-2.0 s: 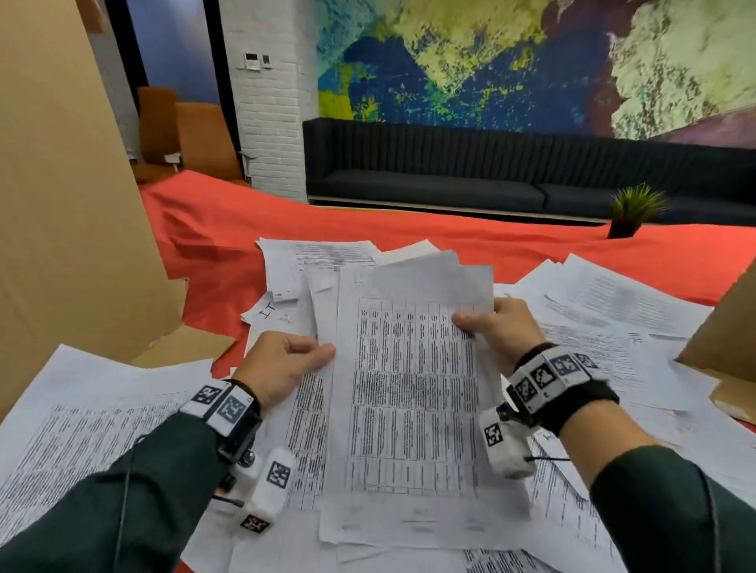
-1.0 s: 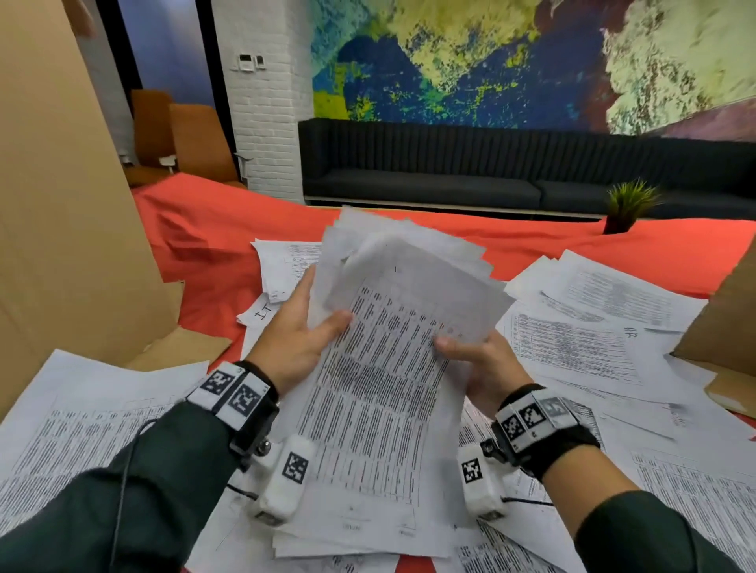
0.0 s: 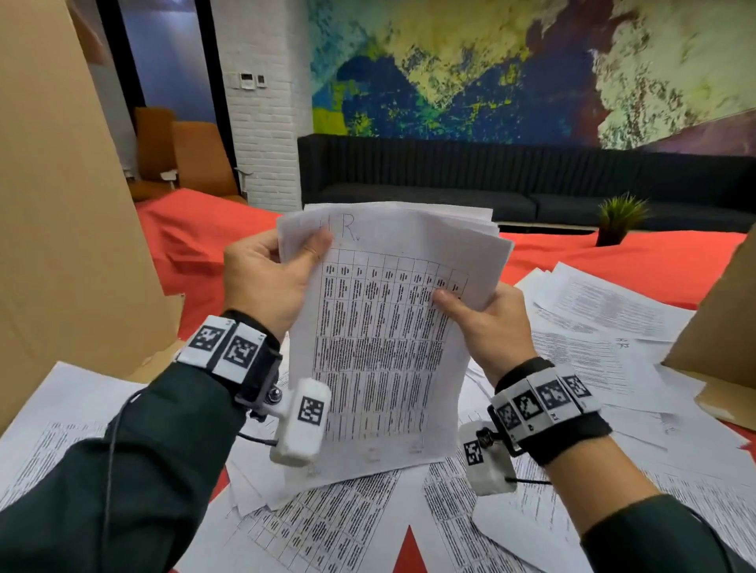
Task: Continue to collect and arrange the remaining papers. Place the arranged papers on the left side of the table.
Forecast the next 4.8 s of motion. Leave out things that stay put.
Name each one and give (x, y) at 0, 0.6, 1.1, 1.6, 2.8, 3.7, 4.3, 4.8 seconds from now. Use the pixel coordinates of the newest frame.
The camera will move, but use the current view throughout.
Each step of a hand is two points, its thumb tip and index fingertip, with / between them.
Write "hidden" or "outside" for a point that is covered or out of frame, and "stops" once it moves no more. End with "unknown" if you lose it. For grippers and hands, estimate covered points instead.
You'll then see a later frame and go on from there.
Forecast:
stack of printed papers marked H.R.: (380, 337) (385, 343) (380, 310) (385, 337) (383, 315) (61, 500) (78, 431) (78, 431)
stack of printed papers marked ADMIN: (319, 496) (319, 496) (319, 496) (319, 496) (319, 496) (319, 496) (327, 402) (327, 418)
left hand: (333, 232)/(325, 241) (335, 237)/(327, 232) (361, 293)/(337, 288) (363, 315)/(341, 308) (339, 325)/(331, 340) (18, 493)/outside (318, 410)/(279, 354) (320, 426)/(275, 366)
right hand: (433, 294)/(440, 286) (443, 301)/(443, 296) (443, 278)/(456, 259) (437, 310)/(442, 298) (419, 342)/(417, 331) (398, 436)/(400, 424) (391, 446)/(408, 411) (393, 447)/(428, 383)

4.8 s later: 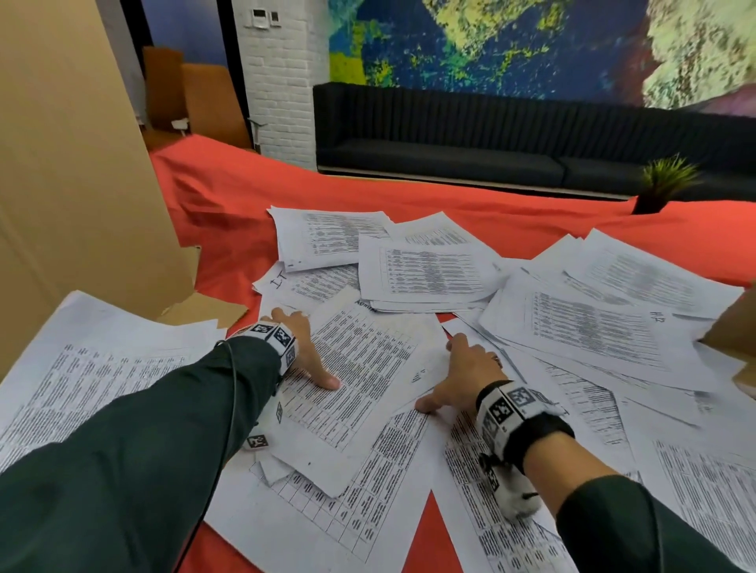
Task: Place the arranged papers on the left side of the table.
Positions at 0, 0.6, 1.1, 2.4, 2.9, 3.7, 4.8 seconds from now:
stack of printed papers marked ADMIN: (352, 378) (387, 384) (429, 344) (491, 390) (478, 173) (410, 249) (391, 271)
left hand: (340, 385)/(293, 323) (377, 363)/(363, 350) (414, 327)/(388, 318) (424, 331)/(434, 344) (414, 205)/(402, 177) (373, 248)/(356, 233) (343, 277)/(331, 280)
right hand: (413, 410)/(450, 348) (460, 337)/(471, 323) (495, 323)/(487, 316) (538, 359)/(521, 355) (536, 205)/(622, 152) (474, 258)/(489, 233) (448, 306)/(449, 286)

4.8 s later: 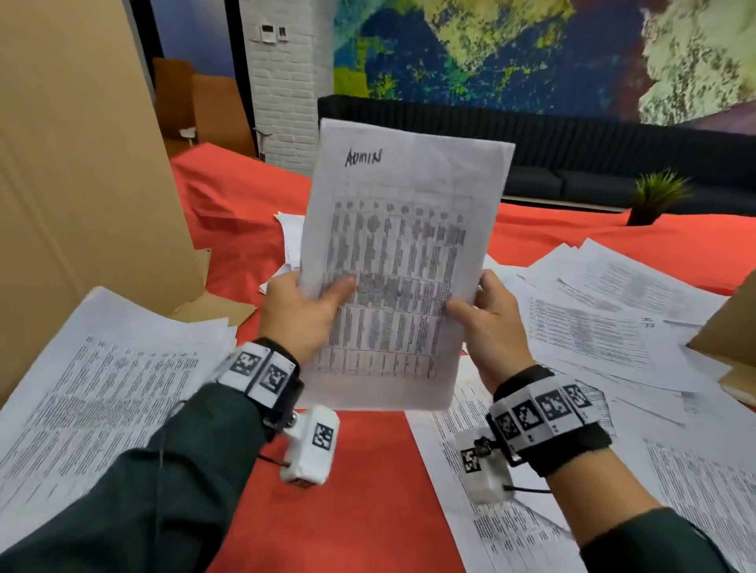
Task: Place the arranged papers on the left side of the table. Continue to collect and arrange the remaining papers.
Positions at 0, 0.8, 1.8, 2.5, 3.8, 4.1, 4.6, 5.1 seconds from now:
stack of printed papers marked ADMIN: (396, 269) (103, 427) (285, 395) stops
stack of printed papers marked I.T.: (502, 496) (502, 496) (551, 475) (553, 445) (579, 376) (584, 453) (548, 475) (460, 413)
left hand: (351, 276)/(340, 278) (84, 422)/(36, 401) (489, 437)/(438, 361) (436, 303)/(400, 328) (482, 249)/(458, 261) (457, 414)/(449, 396) (443, 400)/(431, 390) (389, 377)/(379, 370)
right hand: (447, 304)/(449, 285) (477, 408)/(479, 400) (556, 425)/(550, 412) (509, 425)/(518, 395) (534, 322)/(562, 289) (593, 373)/(599, 368) (547, 454)/(559, 418) (537, 425)/(542, 407)

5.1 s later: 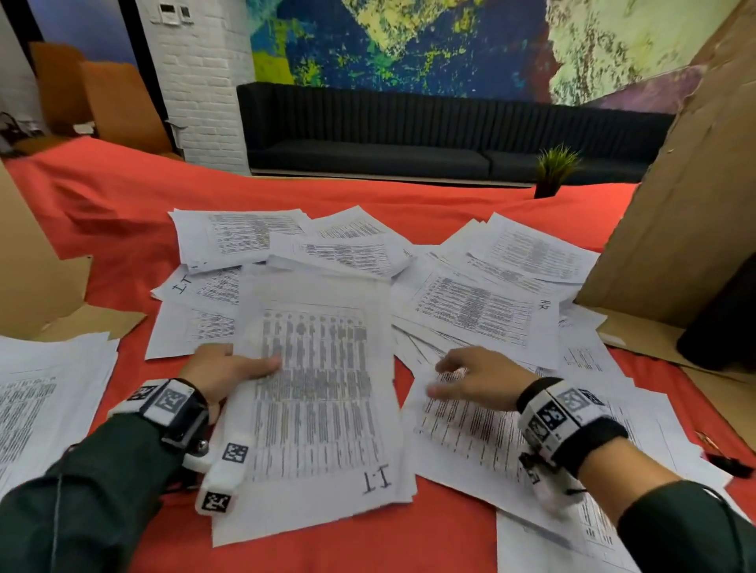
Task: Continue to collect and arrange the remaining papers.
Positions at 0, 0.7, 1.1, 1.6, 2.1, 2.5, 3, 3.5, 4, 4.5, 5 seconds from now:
stack of printed papers marked I.T.: (317, 396) (281, 409) (291, 419) (323, 471) (351, 430) (338, 407) (351, 400) (366, 397) (340, 415) (360, 405) (383, 431)
printed sheet with table: (484, 443) (465, 446) (478, 456) (364, 375) (361, 407) (336, 379) hidden hidden hidden hidden hidden
printed sheet marked HR: (472, 310) (472, 310) (472, 310) (472, 310) (472, 310) (464, 295) (397, 365) (400, 376) hidden hidden hidden
printed sheet with table: hidden hidden hidden hidden (575, 483) (575, 483) (575, 483) (581, 461) (396, 391) (370, 398) (398, 430)
printed sheet with table: hidden hidden hidden hidden hidden hidden hidden hidden hidden (573, 475) (567, 442)
left hand: (281, 369)/(274, 363) (244, 375)/(212, 297) (262, 380)/(243, 307) (272, 313)/(297, 352) (323, 397)/(321, 396) (293, 380)/(297, 378) (329, 355)/(325, 363) (325, 393)/(325, 374) (318, 382)/(327, 367) (305, 367)/(310, 375) (323, 381)/(316, 386)
right hand: (425, 394)/(436, 377) (463, 461)/(402, 383) (439, 409)/(419, 403) (413, 304)/(424, 309) (490, 391)/(521, 353) (516, 335)/(521, 335) (331, 444)/(342, 416) (518, 387)/(524, 363) (340, 316)/(355, 302) (460, 337)/(459, 316) (497, 362)/(500, 344)

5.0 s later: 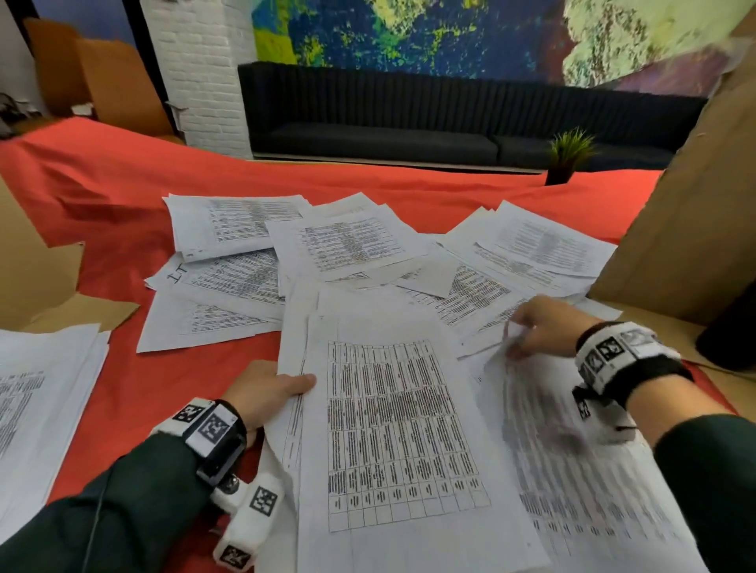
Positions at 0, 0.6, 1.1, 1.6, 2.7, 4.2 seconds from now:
stack of printed papers marked I.T.: (384, 431) (359, 440) (393, 417) (311, 368) (366, 195) (340, 245)
printed sheet with table: (399, 431) (348, 484) hidden hidden hidden hidden
printed sheet with table: (579, 449) (407, 422) (401, 411) (313, 357) (353, 207) (332, 251)
left hand: (321, 379)/(314, 383) (308, 344)/(298, 348) (320, 385)/(315, 380) (234, 358)/(224, 368) (289, 166)/(263, 219) (271, 233)/(250, 223)
right hand: (505, 360)/(509, 341) (332, 316)/(332, 322) (423, 334)/(437, 332) (381, 399)/(391, 384) (376, 193)/(368, 173) (377, 248)/(392, 224)

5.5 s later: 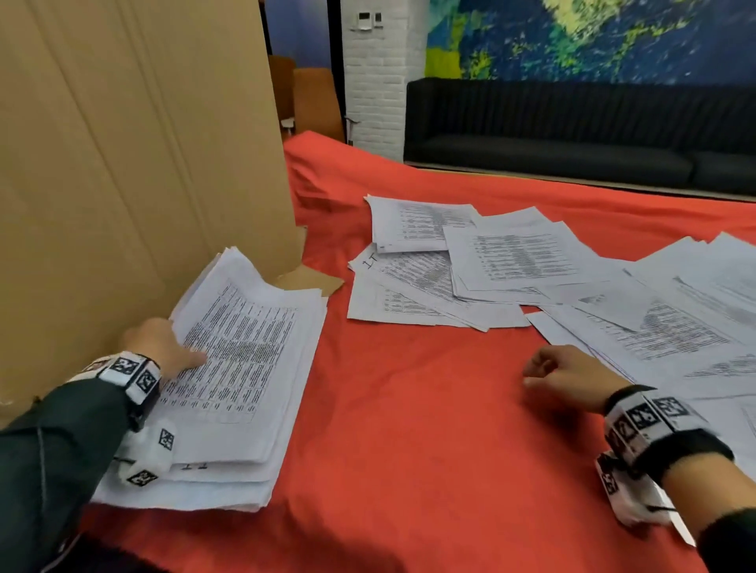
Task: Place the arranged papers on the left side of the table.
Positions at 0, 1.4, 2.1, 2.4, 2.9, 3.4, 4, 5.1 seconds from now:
stack of printed papers marked I.T.: (230, 360) (223, 329) stops
printed sheet with table: (230, 360) (223, 329) stops
loose bunch of printed papers: (461, 262) (446, 231) (489, 281) (502, 287) (543, 308) (525, 327) (510, 309) (529, 302)
left hand: (211, 362)/(177, 351) (385, 250)/(379, 252) (408, 353)/(397, 351) (394, 365)/(387, 357) (430, 347)/(414, 364) (423, 375)/(410, 380) (398, 349)/(376, 353) (417, 308)/(424, 303)
right hand: (526, 386)/(525, 379) (466, 273)/(476, 275) (488, 389)/(503, 371) (496, 362)/(500, 366) (485, 376)/(507, 393) (511, 324)/(515, 307) (571, 335)/(595, 320) (602, 306)/(596, 289)

